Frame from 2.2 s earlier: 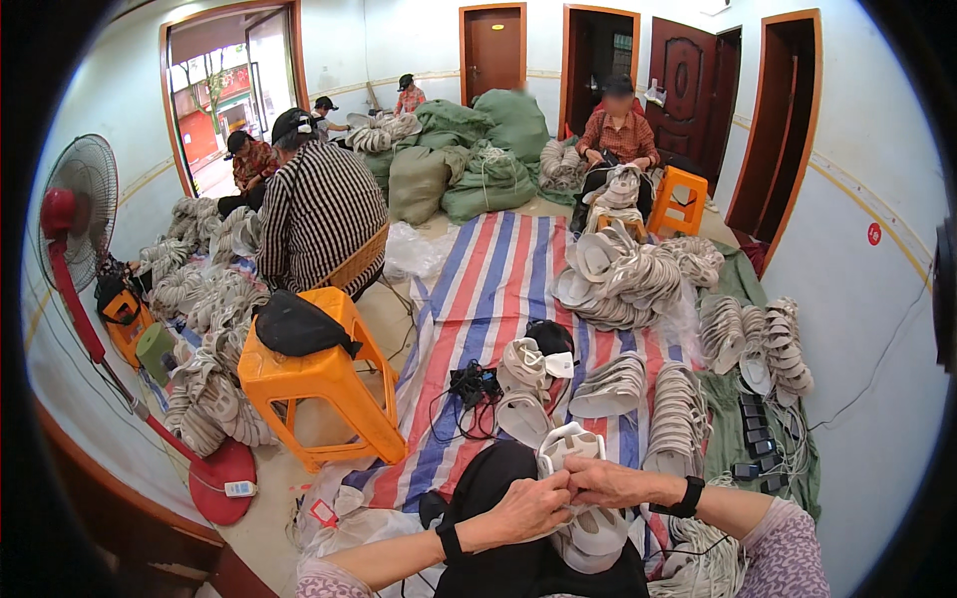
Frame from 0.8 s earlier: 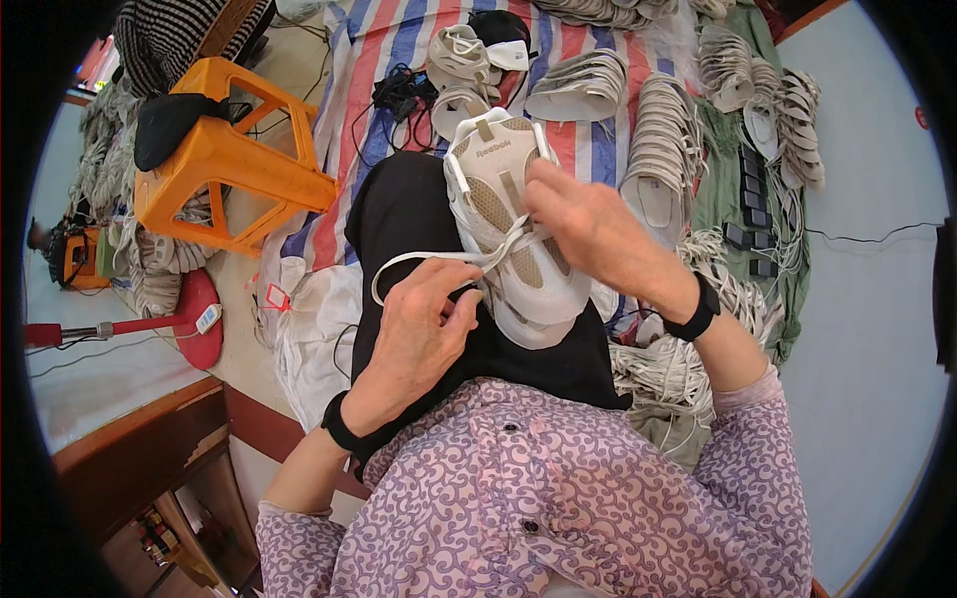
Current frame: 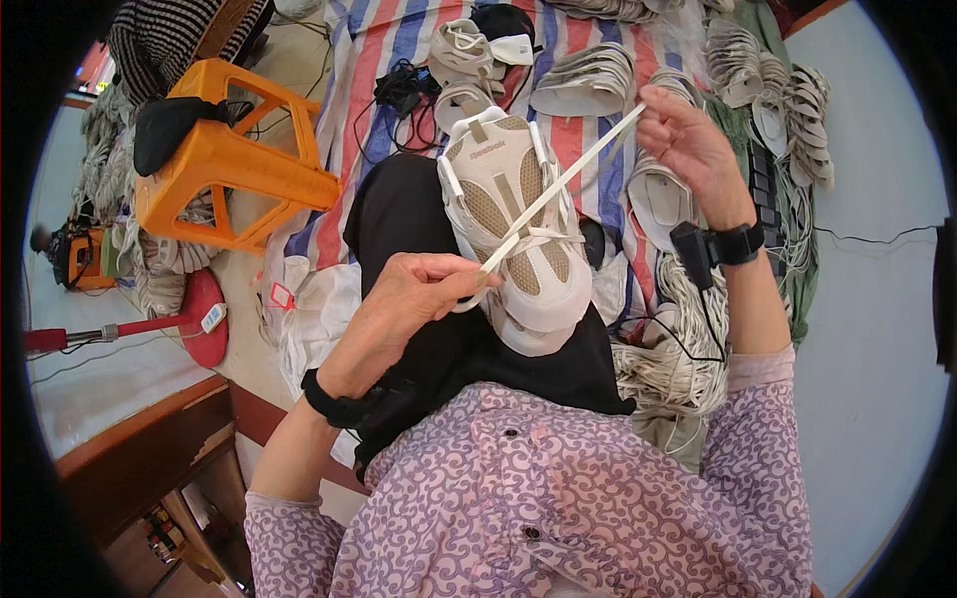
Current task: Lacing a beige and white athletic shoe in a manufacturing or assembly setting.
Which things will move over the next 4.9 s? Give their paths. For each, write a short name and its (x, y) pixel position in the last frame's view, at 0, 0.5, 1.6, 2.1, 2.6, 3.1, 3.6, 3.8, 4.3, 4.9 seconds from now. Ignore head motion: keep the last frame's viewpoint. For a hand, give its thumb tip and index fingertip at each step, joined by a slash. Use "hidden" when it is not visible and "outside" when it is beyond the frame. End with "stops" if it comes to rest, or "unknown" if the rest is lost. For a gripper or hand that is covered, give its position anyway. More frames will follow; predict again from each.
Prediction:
beige and white athletic shoe upper: (514, 224) (515, 230) (519, 215) (519, 215) (519, 215) (512, 223) (502, 237) (508, 232) (520, 232) (544, 222)
flat white shoelace: (520, 229) (526, 235) (528, 219) (529, 209) (525, 203) (543, 240) (526, 243) (530, 237) (545, 255) (549, 212)
left hand: (480, 275)/(494, 285) (480, 256)/(493, 231) (348, 138)/(370, 122) (217, 279)/(222, 273) (346, 183)/(365, 170) (517, 222)/(523, 191) (505, 222)/(512, 216) (515, 219)/(514, 221) (542, 223)/(537, 228) (516, 184)/(519, 186)
right hand: (652, 92)/(648, 91) (711, 84)/(707, 73) (782, 286)/(781, 270) unknown

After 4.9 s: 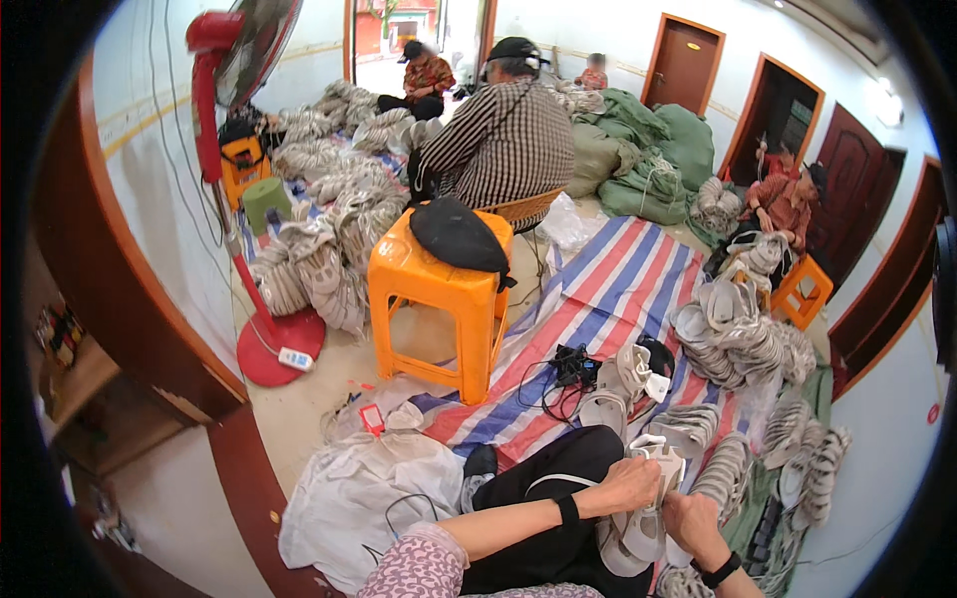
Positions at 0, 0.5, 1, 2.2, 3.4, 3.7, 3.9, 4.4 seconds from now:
flat white shoelace: (655, 499) (666, 504) (672, 502) (652, 499) (559, 495) (621, 478) (640, 485) (644, 494)
left hand: (654, 476)/(650, 478) (665, 487)/(658, 486) (662, 495)/(661, 483) (635, 440)/(623, 460) (245, 188)/(256, 178) (240, 166)/(259, 149) (303, 190)/(305, 194) (274, 345)/(274, 355)
right hand: (672, 504)/(673, 500) (677, 506)/(679, 512) (680, 502)/(685, 504) (669, 518)/(672, 517) (681, 499)/(676, 493) (642, 512)/(637, 494) (641, 507)/(640, 504) (710, 477)/(704, 463)

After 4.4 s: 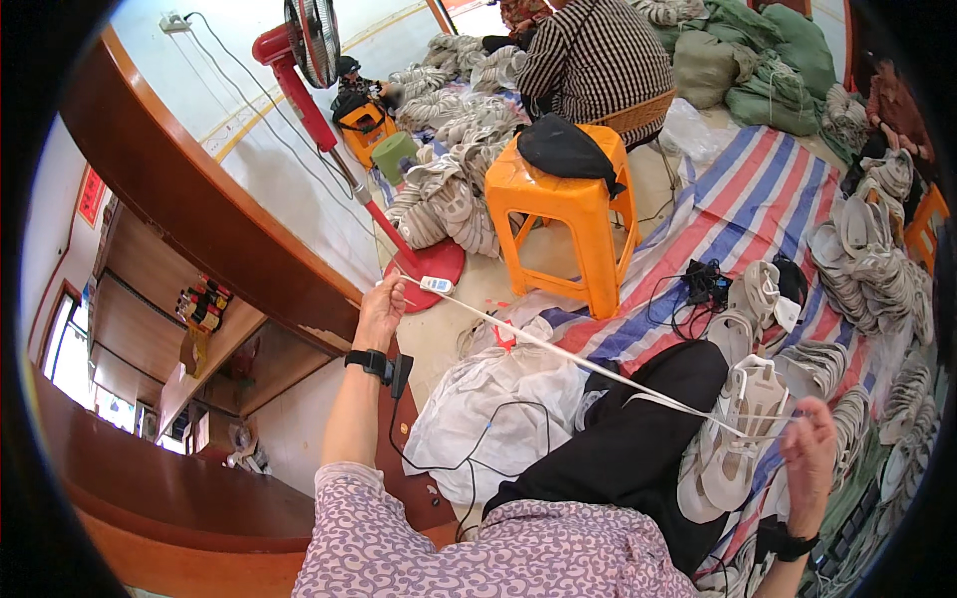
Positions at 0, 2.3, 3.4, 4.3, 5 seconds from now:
beige and white athletic shoe upper: (736, 434) (736, 434) (710, 431) stops
flat white shoelace: (727, 428) (718, 423) (726, 442) (714, 447) (726, 441)
left hand: (395, 268)/(396, 277) (337, 261)/(342, 262) (701, 424)/(689, 443) (710, 423)/(695, 444) (713, 423)/(697, 439)

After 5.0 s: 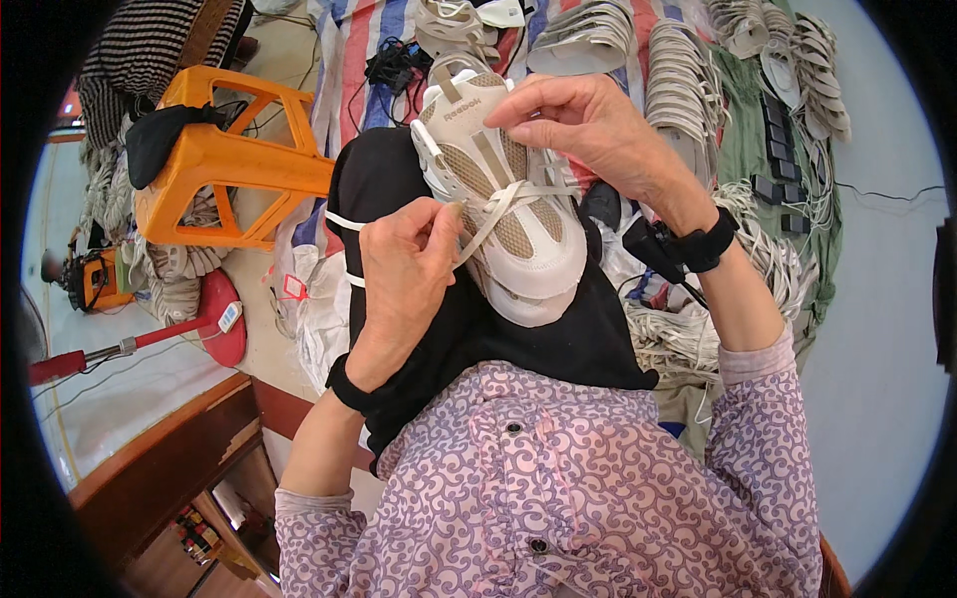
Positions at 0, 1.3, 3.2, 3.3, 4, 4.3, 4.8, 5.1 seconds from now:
flat white shoelace: (499, 203) (478, 225) (532, 201) (533, 201) (519, 189) (490, 184) (479, 197) (481, 198)
left hand: (454, 205)/(461, 234) (451, 210)/(448, 232) (506, 171)/(519, 150) (509, 170)/(522, 151) (478, 157)/(482, 151) (213, 171)/(211, 166) (218, 230)/(217, 231) (231, 238)/(230, 238)
right hand: (515, 132)/(492, 122) (480, 189)/(468, 186) (557, 183)/(556, 181) (550, 182)/(549, 181) (597, 124)/(606, 119) (629, 65)/(639, 60) (566, 183)/(567, 176) (561, 196)/(565, 183)

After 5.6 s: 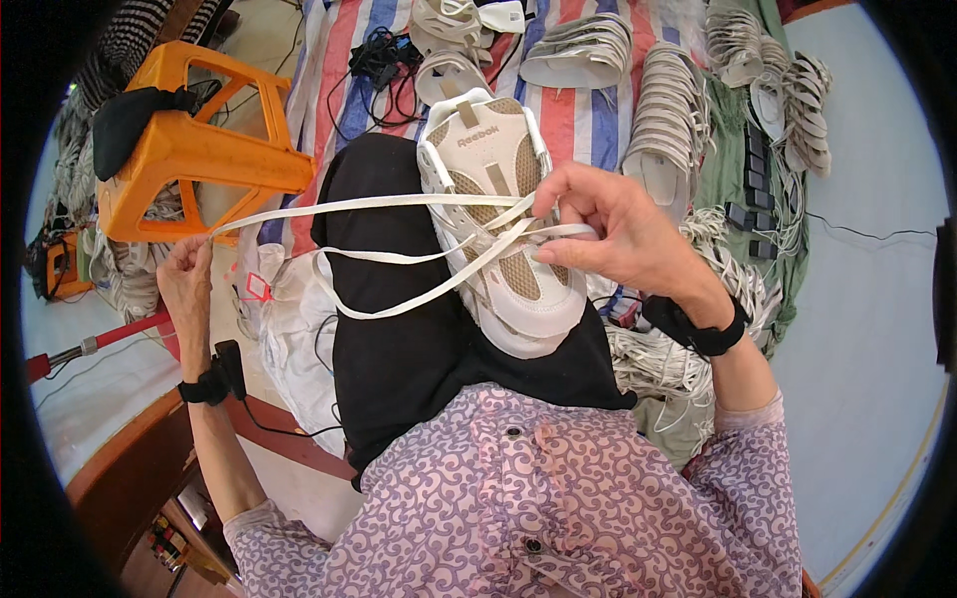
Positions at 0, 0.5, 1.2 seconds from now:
left hand: (205, 241)/(206, 244) (181, 251)/(181, 250) (72, 354)/(74, 353)
right hand: (549, 245)/(561, 239) (552, 210)/(557, 219) (550, 212)/(549, 199)

